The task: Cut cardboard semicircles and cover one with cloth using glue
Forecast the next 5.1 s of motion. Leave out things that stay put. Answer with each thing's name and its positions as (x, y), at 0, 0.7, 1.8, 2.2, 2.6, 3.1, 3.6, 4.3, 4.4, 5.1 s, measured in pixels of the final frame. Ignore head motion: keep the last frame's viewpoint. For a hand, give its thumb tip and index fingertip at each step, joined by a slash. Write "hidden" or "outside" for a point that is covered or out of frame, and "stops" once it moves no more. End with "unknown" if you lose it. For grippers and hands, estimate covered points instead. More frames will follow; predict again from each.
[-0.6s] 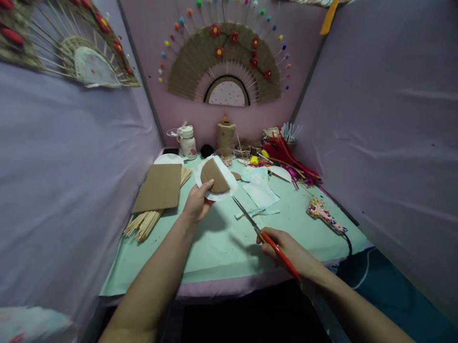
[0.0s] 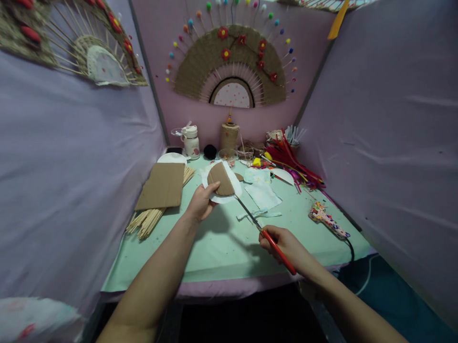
cardboard semicircle with pale cloth backing: (221, 180) (221, 181) (218, 177) (218, 177) (236, 193) (234, 193) (228, 192) (225, 196) (230, 215) (231, 227)
large red and yellow scissors: (262, 232) (263, 231) (280, 210) (271, 197) (278, 200) stops
left hand: (221, 181)/(220, 173) (221, 182)/(220, 176) (218, 180)/(216, 172) (219, 182)/(217, 174) (237, 199)/(239, 194) (235, 192)/(235, 187) (234, 188)/(233, 183) (233, 193)/(231, 189) (238, 219)/(239, 210) (229, 217)/(234, 210)
right hand: (257, 242)/(264, 245) (255, 241)/(265, 246) (275, 216)/(283, 224) (276, 201)/(278, 203) (244, 195)/(241, 188) (240, 191)/(239, 187) (236, 198)/(230, 186) (249, 199)/(245, 196) (267, 196)/(264, 194) (323, 218)/(322, 216)

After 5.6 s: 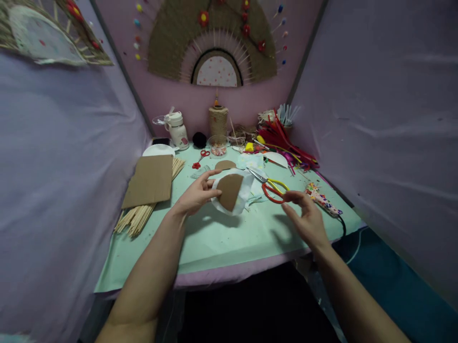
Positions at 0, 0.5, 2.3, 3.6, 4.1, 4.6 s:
cardboard semicircle with pale cloth backing: (230, 191) (228, 187) (223, 219) stops
colorful patterned glue gun: (322, 200) (322, 200) hidden (223, 225) stops
left hand: (224, 192)/(224, 173) (224, 189)/(220, 169) (215, 212)/(221, 194) (213, 220)/(220, 203) stops
right hand: (284, 203)/(286, 195) (240, 199)/(241, 192) unknown

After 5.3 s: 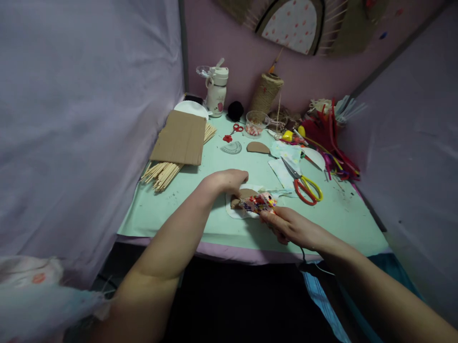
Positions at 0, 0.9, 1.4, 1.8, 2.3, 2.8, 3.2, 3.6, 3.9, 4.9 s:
cardboard semicircle with pale cloth backing: (245, 200) (245, 200) (245, 200) (245, 200) (245, 200) (245, 200) (245, 200) (245, 200) (245, 201) (285, 171)
colorful patterned glue gun: (260, 204) (275, 205) (283, 204) (284, 203) (287, 203) (288, 202) (289, 203) (340, 201) (347, 208) (370, 216)
left hand: (239, 198)/(246, 183) (238, 196)/(245, 183) (239, 196)/(244, 182) (239, 196)/(244, 182) (239, 196)/(245, 182) (239, 196)/(245, 182) (240, 196)/(245, 182) (248, 194)/(247, 181) (246, 199)/(246, 184) (284, 173)/(279, 156)
right hand: (259, 211)/(269, 229) (273, 208)/(281, 226) (279, 208)/(291, 227) (279, 208)/(290, 224) (284, 207)/(287, 222) (284, 207)/(289, 224) (286, 209)/(288, 224) (331, 206)/(336, 216) (343, 212)/(347, 213) (289, 168)/(278, 169)

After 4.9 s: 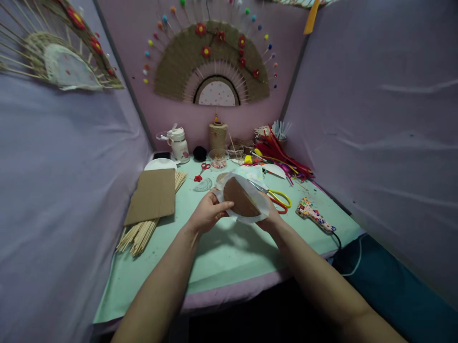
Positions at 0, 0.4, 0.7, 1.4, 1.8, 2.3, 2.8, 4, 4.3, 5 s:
cardboard semicircle with pale cloth backing: (242, 198) (242, 201) (241, 201) (236, 198) (237, 199) (239, 203) (241, 183) (243, 183) (234, 212) (223, 204)
left hand: (236, 203)/(234, 188) (241, 203)/(234, 191) (242, 204)/(235, 191) (240, 200)/(231, 189) (237, 199)/(230, 191) (239, 204)/(233, 193) (240, 199)/(234, 190) (217, 190)/(241, 190) (233, 199)/(242, 199) (227, 198)/(232, 190)
right hand: (241, 196)/(237, 198) (248, 188)/(250, 202) (242, 193)/(247, 204) (245, 204)/(244, 203) (247, 205)/(247, 208) (250, 204)/(246, 208) (253, 180)/(253, 186) (258, 183)/(252, 188) (247, 199)/(247, 208) (276, 203)/(276, 203)

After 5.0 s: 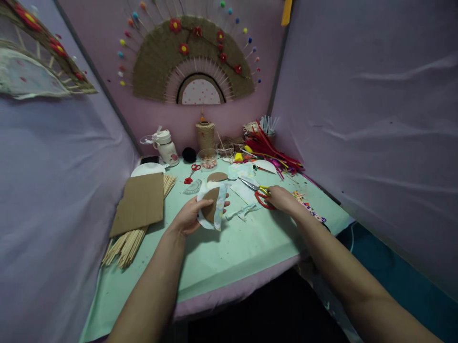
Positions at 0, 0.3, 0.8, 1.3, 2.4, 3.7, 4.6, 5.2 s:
cardboard semicircle with pale cloth backing: (212, 206) (211, 206) (213, 209) (215, 210) (217, 218) (218, 223) (221, 226) (208, 198)
large red and yellow scissors: (260, 192) (263, 193) (266, 202) (267, 205) (271, 207) (273, 213) (276, 211) (262, 214)
left hand: (214, 201)/(221, 191) (213, 200)/(220, 191) (216, 204)/(223, 197) (217, 207)/(225, 199) (220, 211)/(227, 203) (224, 218)/(232, 209) (226, 220)/(235, 214) (204, 193)/(203, 183)
right hand: (267, 199)/(268, 199) (270, 199)/(273, 201) (266, 221)/(266, 198) (267, 220)/(267, 200) (272, 217)/(273, 201) (275, 220)/(275, 208) (277, 219)/(282, 214) (260, 227)/(267, 217)

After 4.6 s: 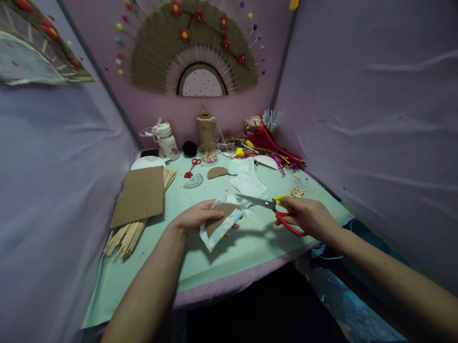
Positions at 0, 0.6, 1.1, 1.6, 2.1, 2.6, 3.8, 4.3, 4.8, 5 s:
cardboard semicircle with pale cloth backing: (220, 220) (207, 193) (202, 181) (208, 184) (213, 188) (215, 188) (220, 188) (219, 190) (222, 199) (222, 200)
large red and yellow scissors: (276, 207) (262, 209) (246, 203) (241, 195) (239, 191) (242, 191) (264, 184) (265, 190) (234, 196) (233, 196)
left hand: (225, 214)/(234, 208) (203, 187)/(203, 177) (201, 182)/(197, 170) (212, 190)/(206, 176) (219, 191)/(213, 181) (223, 193)/(214, 183) (221, 192)/(218, 181) (218, 188)/(213, 184) (222, 197)/(218, 192) (221, 198)/(218, 191)
right hand: (276, 214)/(282, 209) (260, 222)/(266, 213) (242, 215)/(250, 204) (237, 206)/(244, 196) (234, 200)/(243, 190) (237, 198)/(246, 192) (258, 184)/(260, 194) (255, 192)/(264, 193) (234, 204)/(237, 196) (235, 205)/(236, 196)

